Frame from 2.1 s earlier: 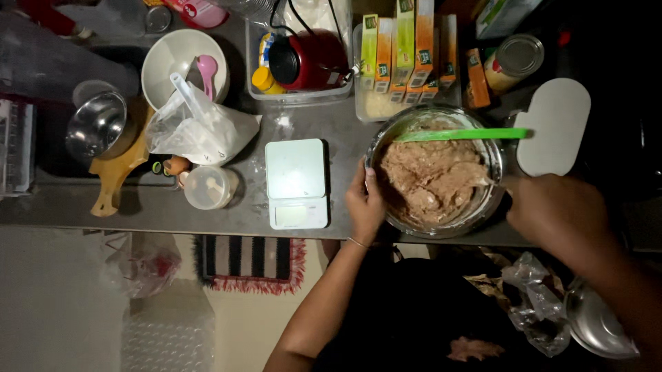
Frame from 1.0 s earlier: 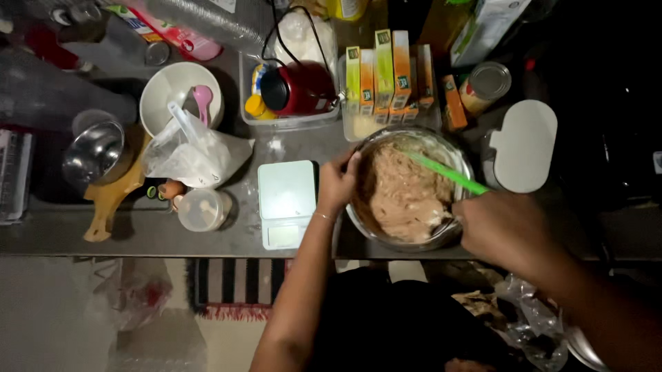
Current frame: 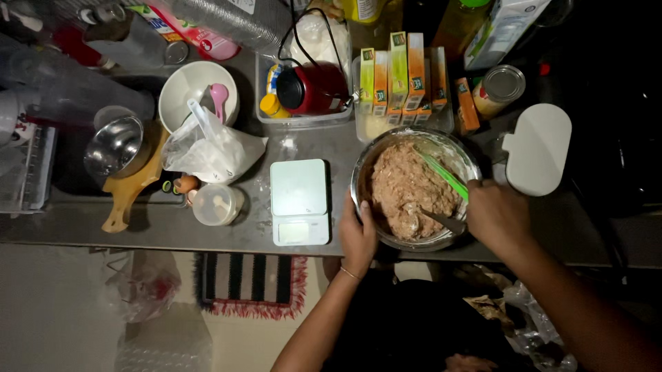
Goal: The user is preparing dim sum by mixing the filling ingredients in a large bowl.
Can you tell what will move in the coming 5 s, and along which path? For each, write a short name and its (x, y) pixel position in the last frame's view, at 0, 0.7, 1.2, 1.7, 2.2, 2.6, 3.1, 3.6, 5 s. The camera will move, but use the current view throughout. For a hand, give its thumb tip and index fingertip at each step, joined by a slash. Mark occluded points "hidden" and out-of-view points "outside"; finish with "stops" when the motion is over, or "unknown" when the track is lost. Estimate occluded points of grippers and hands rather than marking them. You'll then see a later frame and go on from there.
green spatula: (447, 178) (447, 168) (453, 171) (464, 174) (420, 177) (456, 188) (402, 177) (455, 188) (447, 175)
left hand: (363, 201)/(349, 182) (364, 200)/(349, 181) (364, 202)/(348, 186) (368, 208)/(349, 185) (365, 207)/(347, 182) (364, 206)/(347, 184) (364, 203)/(348, 180) (370, 160)/(357, 139) (356, 181)/(351, 163)
right hand: (471, 206)/(477, 193) (465, 193)/(469, 182) (468, 208)/(476, 194) (466, 219)/(476, 210) (441, 202)/(435, 186) (501, 217)/(479, 187) (440, 188)/(410, 168) (505, 206)/(488, 182) (469, 197)/(470, 176)

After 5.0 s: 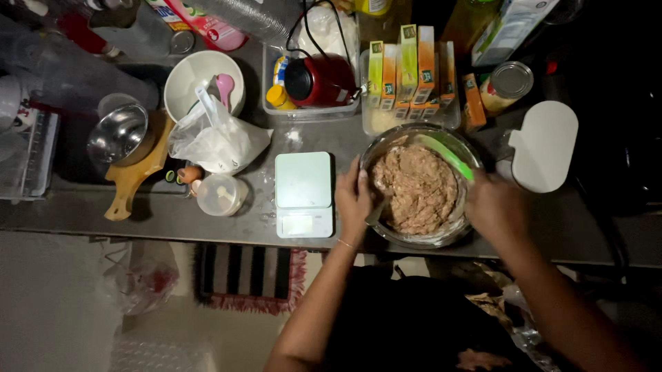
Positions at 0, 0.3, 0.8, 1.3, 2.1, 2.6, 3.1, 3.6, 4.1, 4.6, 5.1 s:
green spatula: (459, 165) (416, 174) (479, 166) (428, 151) (461, 190) (445, 151) (435, 202) (468, 183) (460, 194) (428, 196) (444, 206)
right hand: (474, 193)/(476, 172) (457, 191)/(431, 177) (512, 189)/(510, 178) (448, 181)/(453, 168) (522, 211)/(487, 188) (461, 163)/(456, 154) (483, 216)/(460, 213) (518, 204)/(485, 180) (508, 211)/(486, 197) (448, 212)/(447, 202) (382, 235)/(384, 233)

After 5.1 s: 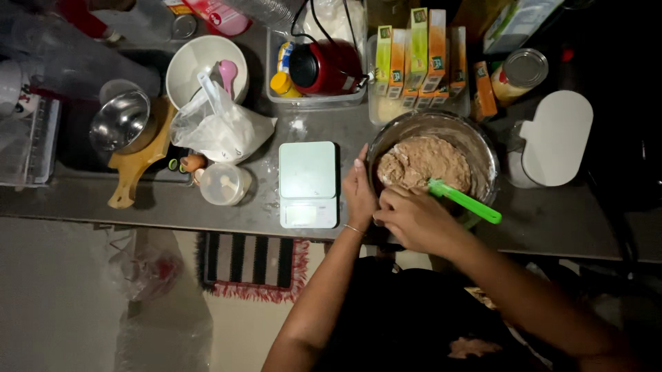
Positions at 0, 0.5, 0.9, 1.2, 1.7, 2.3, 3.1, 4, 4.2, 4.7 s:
metal spoon: (389, 186) (420, 160) (416, 155) (431, 170) (468, 149) (434, 139) (444, 198) (426, 194) (441, 204) (443, 168)
right hand: (388, 226)/(390, 223) (426, 179)/(427, 174) (437, 149)/(438, 157) (454, 171)/(458, 176) (505, 176)/(503, 171) (446, 146)/(463, 155) (488, 211)/(460, 200) (445, 213)/(434, 202) (476, 222)/(465, 222) (474, 181)/(455, 170)

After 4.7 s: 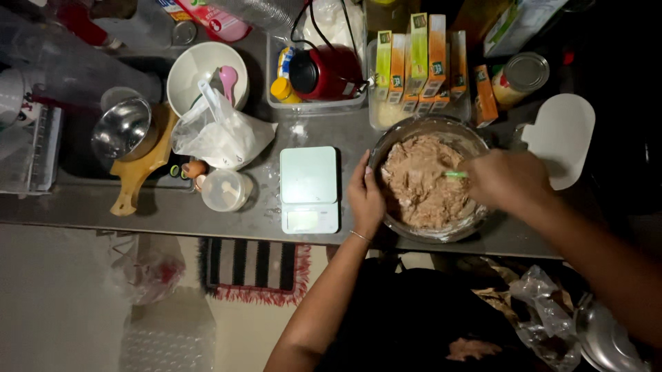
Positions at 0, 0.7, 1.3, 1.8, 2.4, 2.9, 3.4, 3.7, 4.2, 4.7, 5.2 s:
metal spoon: (447, 172) (450, 221) (437, 164) (434, 222) (454, 226) (457, 186) (487, 208) (464, 193) (475, 214) (445, 222) (471, 197)
left hand: (367, 170)/(369, 152) (367, 169)/(371, 150) (367, 169)/(370, 149) (367, 169)/(370, 150) (369, 170)/(370, 153) (368, 170)/(370, 150) (372, 163)/(377, 141) (376, 158)/(378, 139) (378, 164)/(377, 140) stops
right hand: (478, 185)/(459, 174) (470, 250)/(465, 243) (444, 183)/(448, 180) (465, 238)/(448, 232) (481, 240)/(466, 227) (477, 204)/(488, 216) (514, 223)/(519, 223) (483, 218)/(476, 211) (498, 236)/(490, 230) (466, 251)/(455, 243) (470, 212)/(482, 218)

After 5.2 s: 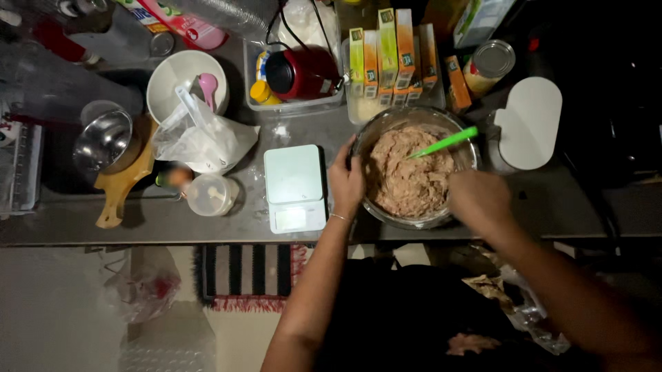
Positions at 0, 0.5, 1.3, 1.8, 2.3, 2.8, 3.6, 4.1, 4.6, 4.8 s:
green spatula: (440, 145) (440, 145) (441, 138) (403, 129) (394, 184) (441, 147) (386, 129) (392, 170) (439, 163) (441, 132)
metal spoon: (446, 181) (450, 184) (459, 190) stops
right hand: (450, 198)/(462, 203) (453, 171)/(451, 181) (482, 167)/(478, 183) (434, 152)/(456, 161) (449, 217)/(441, 207) (512, 178)/(506, 165) (425, 145)/(434, 145) (446, 190)/(447, 193) (520, 191)/(494, 178) (504, 165)/(498, 154)

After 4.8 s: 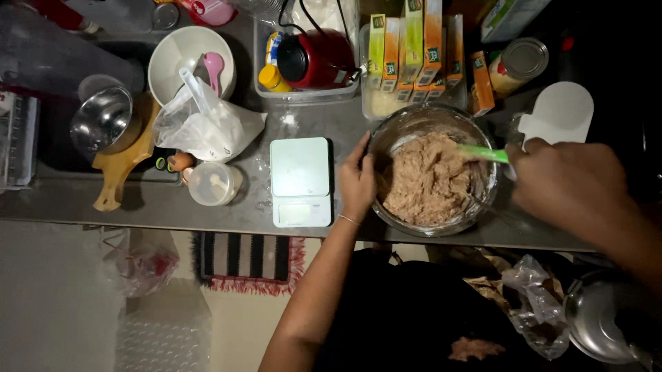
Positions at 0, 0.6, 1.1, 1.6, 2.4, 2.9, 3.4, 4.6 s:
green spatula: (484, 153) (472, 147) (431, 164) (448, 212) (497, 147) (461, 146) (434, 168) (440, 165)
right hand: (529, 177)/(524, 164) (473, 160)/(501, 176) (448, 183)/(459, 186) (490, 225)/(481, 221) (536, 189)/(536, 169) (463, 161)/(480, 173) (464, 188)/(454, 175) (470, 176)/(480, 186)

